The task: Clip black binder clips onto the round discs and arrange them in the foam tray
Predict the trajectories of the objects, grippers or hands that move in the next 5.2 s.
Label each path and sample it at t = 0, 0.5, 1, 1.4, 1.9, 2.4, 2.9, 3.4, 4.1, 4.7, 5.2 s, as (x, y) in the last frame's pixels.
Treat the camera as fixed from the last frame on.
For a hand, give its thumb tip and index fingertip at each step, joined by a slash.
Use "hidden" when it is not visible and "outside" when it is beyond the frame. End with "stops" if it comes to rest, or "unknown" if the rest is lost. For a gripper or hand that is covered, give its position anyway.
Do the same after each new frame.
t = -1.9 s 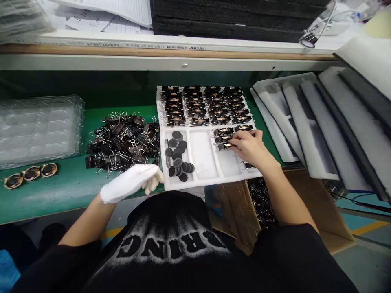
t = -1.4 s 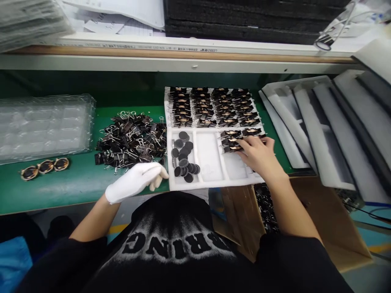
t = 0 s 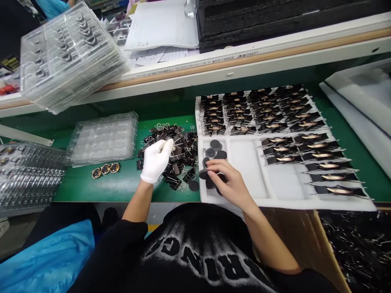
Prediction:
round gold watch case: (115, 168) (115, 168) (115, 168) (115, 168) (115, 168) (115, 168) (115, 168) (114, 172) (113, 174) (121, 173) (121, 174)
black round disc: (205, 174) (189, 161) (187, 163) (186, 167) (206, 163) (212, 161) (177, 168) hidden hidden hidden hidden
black binder clip: hidden hidden hidden (187, 152) (192, 158) (186, 152) (126, 185) (125, 194) (126, 195) (126, 195) (121, 196)
left hand: (172, 141)/(173, 152) (183, 152)/(180, 159) (176, 136)/(178, 134) (184, 148)/(186, 142) (175, 138)/(190, 150) (180, 135)/(184, 156) (111, 171)/(121, 184) (111, 184)/(124, 192) (114, 184)/(124, 193) (112, 185)/(124, 193) (104, 186)/(117, 195)
right hand: (209, 171)/(205, 172) (193, 156)/(190, 161) (185, 164)/(182, 166) (188, 162)/(184, 163) (196, 171)/(190, 169) (218, 158)/(214, 157) (173, 174)/(168, 162) (117, 170)/(113, 174) (114, 178)/(114, 177) (121, 180)/(120, 174) (112, 178)/(113, 170)

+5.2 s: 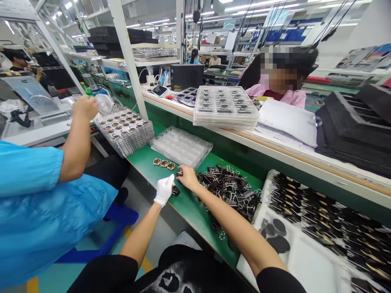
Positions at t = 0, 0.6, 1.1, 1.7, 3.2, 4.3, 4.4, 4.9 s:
round gold watch case: (180, 174) (233, 195) (265, 208) (265, 208) (241, 200) (267, 223) (268, 226) (277, 219)
black round disc: hidden (233, 194) (265, 208) (266, 210) (242, 200) hidden hidden (278, 219)
black binder clip: (175, 190) (199, 190) hidden hidden hidden hidden hidden (285, 228)
left hand: (173, 174)/(172, 187) (200, 173)/(196, 188) (247, 168)/(240, 188) (257, 175)/(249, 193) (235, 186)/(229, 197) (256, 231)/(248, 227) (258, 235)/(247, 230) (264, 218)/(255, 223)
right hand: (175, 172)/(177, 167) (235, 193)/(232, 189) (268, 209)/(268, 203) (263, 209)/(261, 203) (268, 223)/(263, 219) (264, 225)/(257, 202) (265, 226)/(255, 204) (306, 212)/(275, 214)

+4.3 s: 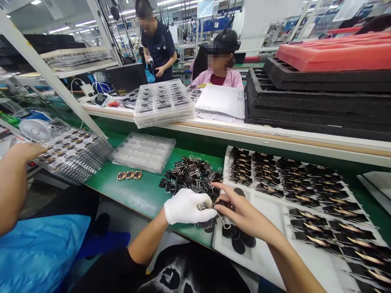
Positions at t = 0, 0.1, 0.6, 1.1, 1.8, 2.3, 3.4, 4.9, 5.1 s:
round gold watch case: (220, 200) (221, 203) (226, 194) (236, 199) (227, 191) (230, 191) (252, 212) (327, 258) (327, 258)
black round disc: hidden hidden (226, 194) (228, 193) (230, 192) (233, 193) (258, 214) hidden hidden
black binder clip: hidden hidden (231, 200) (237, 200) (236, 195) (239, 195) (262, 217) (341, 264) (341, 264)
black binder clip: hidden hidden hidden hidden (218, 188) (220, 191) (241, 208) (310, 252) (310, 252)
left hand: (213, 212)/(209, 210) (215, 214)/(207, 214) (217, 197)/(212, 204) (230, 206)/(223, 211) (224, 189)/(220, 188) (229, 192)/(222, 188) (245, 205)/(245, 197) (225, 187)/(222, 181) (152, 170)/(144, 167)
right hand: (215, 204)/(209, 186) (216, 205)/(208, 188) (240, 181)/(226, 190) (258, 177)/(236, 196) (272, 181)/(244, 195) (274, 182)/(243, 194) (279, 204)/(262, 211) (289, 254)/(290, 246) (262, 240)/(263, 231)

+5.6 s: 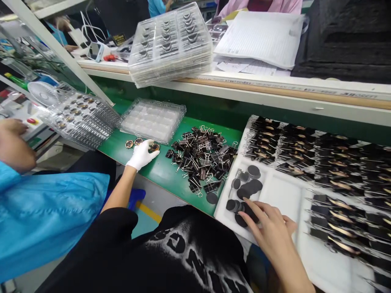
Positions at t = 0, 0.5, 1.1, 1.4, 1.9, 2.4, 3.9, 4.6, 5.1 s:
round gold watch case: (153, 147) (165, 149) (250, 189) (252, 197) (248, 202) (252, 196) (266, 194) (297, 204) (276, 206)
black round disc: hidden (246, 210) (267, 202) (251, 197) (248, 202) (250, 196) (262, 197) (269, 203) (274, 208)
black binder clip: hidden hidden hidden hidden hidden hidden (249, 193) (287, 212) (272, 215)
left hand: (157, 150)/(153, 140) (170, 154)/(160, 137) (245, 196)/(259, 173) (251, 205)/(267, 185) (230, 180)/(221, 177) (228, 159)/(231, 159) (237, 191)/(221, 190) (215, 162)/(205, 164) (220, 163)/(212, 166)
right hand: (242, 214)/(243, 200) (241, 206)/(239, 203) (278, 196)/(274, 201) (254, 193)/(254, 192) (251, 204)/(253, 199) (253, 195)/(248, 188) (261, 196)/(262, 185) (310, 201)/(291, 201) (275, 200)/(263, 197)

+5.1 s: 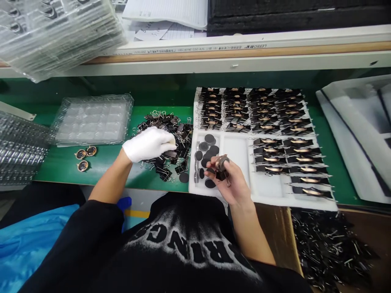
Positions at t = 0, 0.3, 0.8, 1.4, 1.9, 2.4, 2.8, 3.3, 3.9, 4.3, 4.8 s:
round gold watch case: (222, 165) (199, 167) (201, 171) (209, 172) (202, 174) (205, 159) (236, 168) (278, 177) (276, 181) stops
black round disc: (222, 167) (200, 169) (201, 173) (210, 173) hidden hidden hidden hidden hidden hidden hidden
black binder clip: (221, 173) (191, 157) (207, 170) (220, 172) (214, 175) (232, 172) (247, 169) (288, 179) (286, 182) stops
black binder clip: (171, 153) (177, 157) (187, 164) (194, 166) (189, 174) (200, 158) (225, 166) (265, 176) (263, 178) stops
left hand: (176, 146)/(171, 151) (187, 143)/(183, 151) (192, 170)/(173, 166) (185, 169)/(171, 171) (186, 178)/(172, 177) (200, 155)/(189, 178) (229, 173)/(223, 161) (273, 184)/(263, 173) (238, 181)/(229, 168) (108, 142)/(105, 135) (102, 155)/(95, 152)
right hand: (221, 160)/(214, 162) (194, 168)/(190, 165) (194, 175)/(192, 177) (204, 178)/(203, 175) (201, 178)/(199, 178) (214, 161)/(206, 158) (266, 186)/(278, 177) (308, 207)/(309, 201) (268, 193)/(267, 185) (217, 183)/(215, 170) (207, 180)/(209, 171)

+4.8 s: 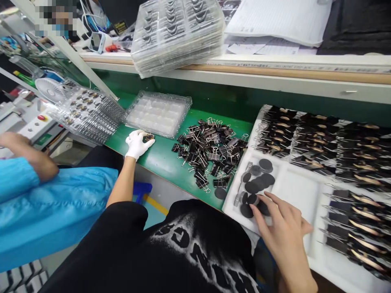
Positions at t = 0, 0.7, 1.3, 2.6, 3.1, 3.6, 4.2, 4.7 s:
round gold watch case: (147, 138) (220, 168) (239, 177) (240, 196) (239, 182) (238, 183) (237, 185) (256, 172)
black round disc: (263, 208) (240, 182) (243, 176) (242, 198) (242, 184) (241, 185) (237, 187) (256, 173)
black binder clip: hidden hidden hidden (227, 174) (240, 168) (238, 167) (231, 173) (237, 176)
left hand: (153, 140)/(148, 136) (219, 175)/(220, 159) (242, 181)/(242, 167) (217, 163)/(198, 164) (228, 160)/(220, 169) (230, 165)/(216, 176) (229, 178)/(208, 175) (226, 179)/(208, 178)
right hand: (254, 207)/(257, 197) (243, 183)/(246, 173) (247, 185)/(250, 174) (240, 199)/(238, 193) (246, 184)/(242, 179) (246, 184)/(243, 178) (237, 188)/(236, 183) (260, 171)/(258, 168)

